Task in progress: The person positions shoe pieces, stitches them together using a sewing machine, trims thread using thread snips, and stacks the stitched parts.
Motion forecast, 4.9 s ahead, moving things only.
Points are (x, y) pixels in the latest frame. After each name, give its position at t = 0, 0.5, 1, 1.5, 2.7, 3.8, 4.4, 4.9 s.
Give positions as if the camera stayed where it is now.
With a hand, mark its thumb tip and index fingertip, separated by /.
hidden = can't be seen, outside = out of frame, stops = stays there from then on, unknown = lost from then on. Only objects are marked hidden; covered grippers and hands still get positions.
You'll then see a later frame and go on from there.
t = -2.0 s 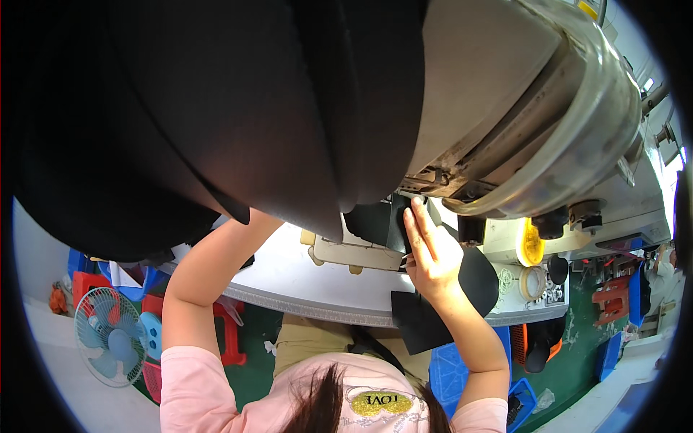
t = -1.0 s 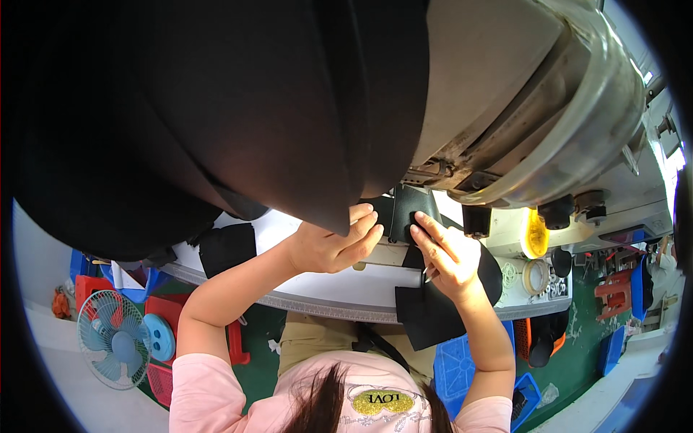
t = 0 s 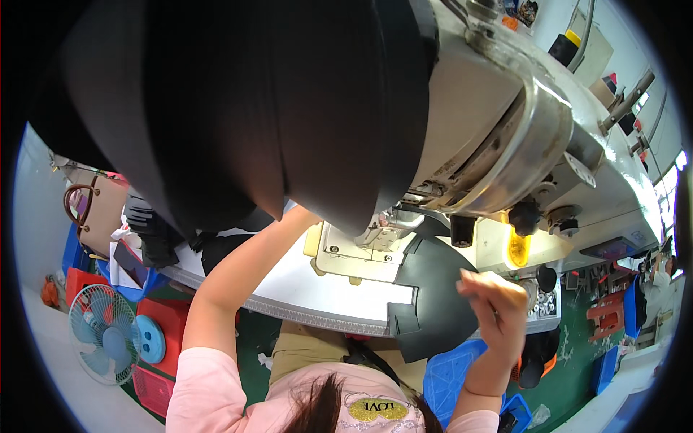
metal thread snips: hidden hidden hidden (465, 280) (432, 274) (456, 269) hidden hidden
large curved black shoe piece: (439, 296) (439, 296) (439, 296) (439, 296) (437, 299) (439, 307) (414, 248) (408, 249)
small black shoe panel: (222, 249) (222, 249) (222, 249) (222, 249) (249, 254) (342, 265) (361, 246) (358, 244)
left hand: (357, 181)/(360, 169) (210, 9)/(222, 5) unknown

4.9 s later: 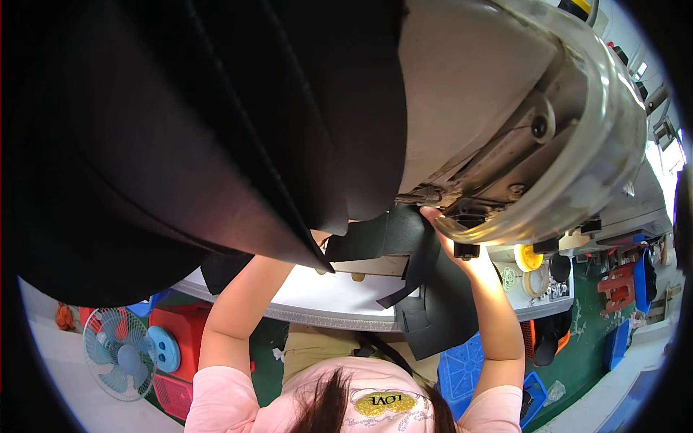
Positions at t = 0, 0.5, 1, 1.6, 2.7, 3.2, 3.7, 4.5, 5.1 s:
metal thread snips: hidden hidden (412, 271) (413, 266) (419, 261) (406, 267) (408, 277) (417, 277) (423, 280)
large curved black shoe piece: (412, 238) (412, 233) (406, 225) (402, 218) (402, 263) (405, 229) (406, 229) (403, 230) (406, 225)
small black shoe panel: (357, 239) (359, 237) (374, 230) (380, 224) hidden (375, 235) (374, 230) (373, 228) (378, 227)
left hand: (365, 208)/(352, 173) (361, 213)/(347, 175) (365, 241)/(373, 233) (366, 236)/(372, 231) (324, 231)/(343, 227) (374, 220)/(372, 194) (343, 199)/(340, 177) (347, 200)/(343, 177) (364, 240)/(371, 237)
right hand: (459, 209)/(443, 194) (424, 220)/(422, 203) (412, 246)/(404, 227) (420, 239)/(406, 225) (424, 251)/(405, 237) (394, 265)/(395, 224) (414, 261)/(398, 228) (425, 260)/(401, 228) (425, 266)/(403, 236)

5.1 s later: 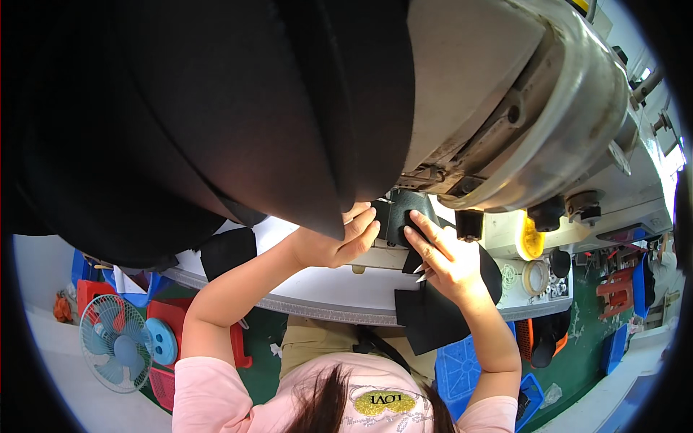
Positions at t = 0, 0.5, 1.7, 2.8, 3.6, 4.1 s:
metal thread snips: (423, 273) (432, 248) (442, 243) (452, 244) (451, 214) (449, 215)
large curved black shoe piece: (444, 305) (444, 305) (446, 288) (442, 293) (411, 248) (413, 232)
small black shoe panel: (228, 252) (228, 252) (228, 252) (228, 252) (234, 256) (253, 238)
left hand: (365, 231)/(373, 228) (375, 215)/(380, 205) (200, 24)/(208, 13) (238, 242)/(236, 225) (237, 251)/(232, 230) (252, 222)/(240, 210)
right hand: (426, 259)/(405, 227) (439, 234)/(413, 207) (430, 257)/(441, 241) (448, 240)/(449, 239) (433, 212)/(430, 204) (429, 211)/(426, 204)

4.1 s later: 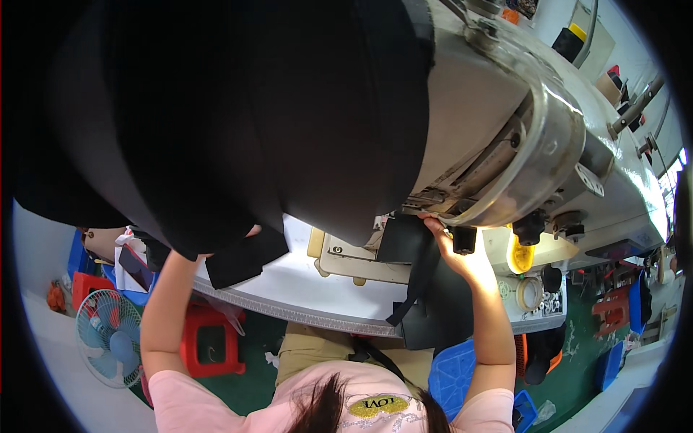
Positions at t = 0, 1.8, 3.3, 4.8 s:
metal thread snips: (447, 233) (415, 274) (412, 287) (414, 278)
large curved black shoe piece: (414, 247) (406, 236) (401, 261) (408, 237)
small black shoe panel: (260, 246) (376, 238) hidden (375, 235)
left hand: (261, 230)/(248, 218) (365, 239)/(365, 211) (365, 231)/(375, 227) (342, 189)/(338, 172)
right hand: (429, 228)/(426, 222) (392, 263)/(409, 229) (408, 271)/(398, 250) (419, 263)/(401, 231)

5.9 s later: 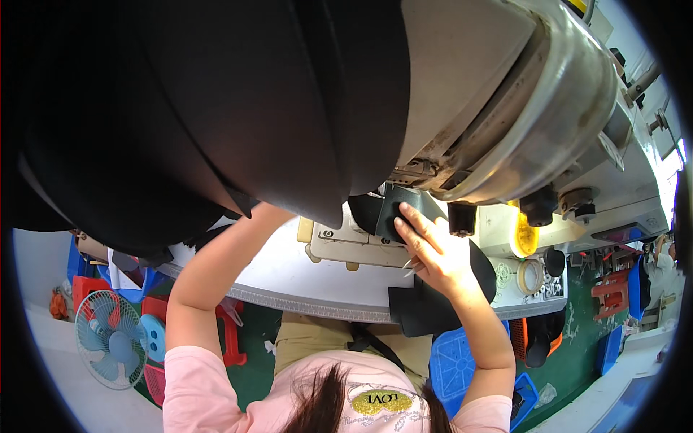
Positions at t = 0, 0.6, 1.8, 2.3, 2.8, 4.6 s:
metal thread snips: (413, 267) (412, 267) (445, 251) (445, 233) (439, 236) (465, 239)
large curved black shoe piece: (435, 300) (435, 300) (435, 280) (438, 275) (435, 273) (434, 284)
left hand: (339, 181)/(337, 153) (359, 231)/(363, 226) (341, 144)/(344, 136) (203, 29)/(218, 25) unknown
right hand: (415, 252)/(395, 219) (412, 257)/(397, 225) (434, 243)/(441, 242) (438, 234)/(443, 225) (443, 232)/(443, 227) (443, 236)/(444, 228)

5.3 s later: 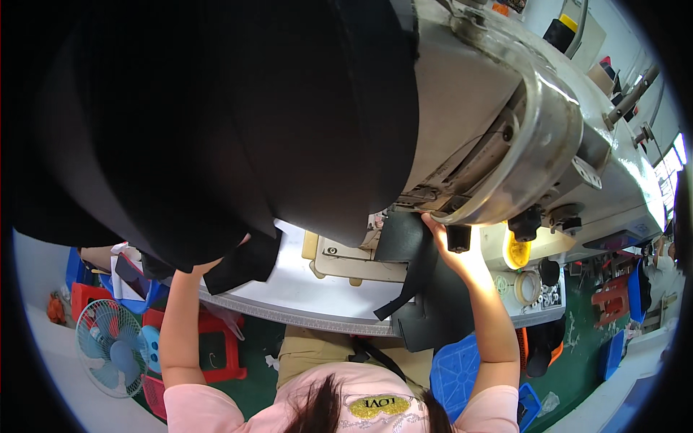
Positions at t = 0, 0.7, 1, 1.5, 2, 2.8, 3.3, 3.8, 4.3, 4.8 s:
metal thread snips: hidden hidden hidden hidden (433, 261) (408, 280) (412, 261) (410, 282) (410, 269) (405, 256)
large curved black shoe piece: (409, 247) (409, 246) (408, 246) (407, 243) (401, 234) (404, 230) (395, 221) (393, 266) (393, 267) (401, 229)
small black shoe panel: (256, 255) (359, 246) (359, 243) (363, 241) (371, 236) (376, 233) (383, 225) (381, 227) (378, 230) (376, 232)
left hand: (240, 238)/(236, 229) (362, 208)/(348, 178) (362, 209)/(348, 176) (356, 207)/(342, 169) (358, 217)/(351, 174) (360, 251)/(368, 249) (365, 241)/(374, 230) (352, 230)/(364, 225) (342, 237)/(348, 228) (357, 197)/(351, 185)
right hand: (428, 217)/(428, 210) (420, 233)/(428, 217) (420, 230)/(427, 213) (417, 232)/(424, 213) (398, 255)/(414, 221) (409, 254)/(402, 240) (417, 238)/(401, 225) (398, 269)/(389, 250) (414, 263)/(400, 251) (396, 249)/(396, 221)

